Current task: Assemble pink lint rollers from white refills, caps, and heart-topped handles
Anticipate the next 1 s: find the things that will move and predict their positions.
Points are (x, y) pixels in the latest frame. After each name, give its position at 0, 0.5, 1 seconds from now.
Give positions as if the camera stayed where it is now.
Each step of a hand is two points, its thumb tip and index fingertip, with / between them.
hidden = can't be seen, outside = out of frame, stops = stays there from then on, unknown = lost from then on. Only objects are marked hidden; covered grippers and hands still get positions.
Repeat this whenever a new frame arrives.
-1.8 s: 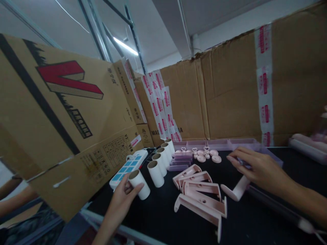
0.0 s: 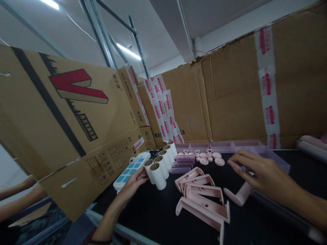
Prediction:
right hand: (234, 167)/(229, 166) (236, 164)/(231, 164) (244, 152)/(252, 159)

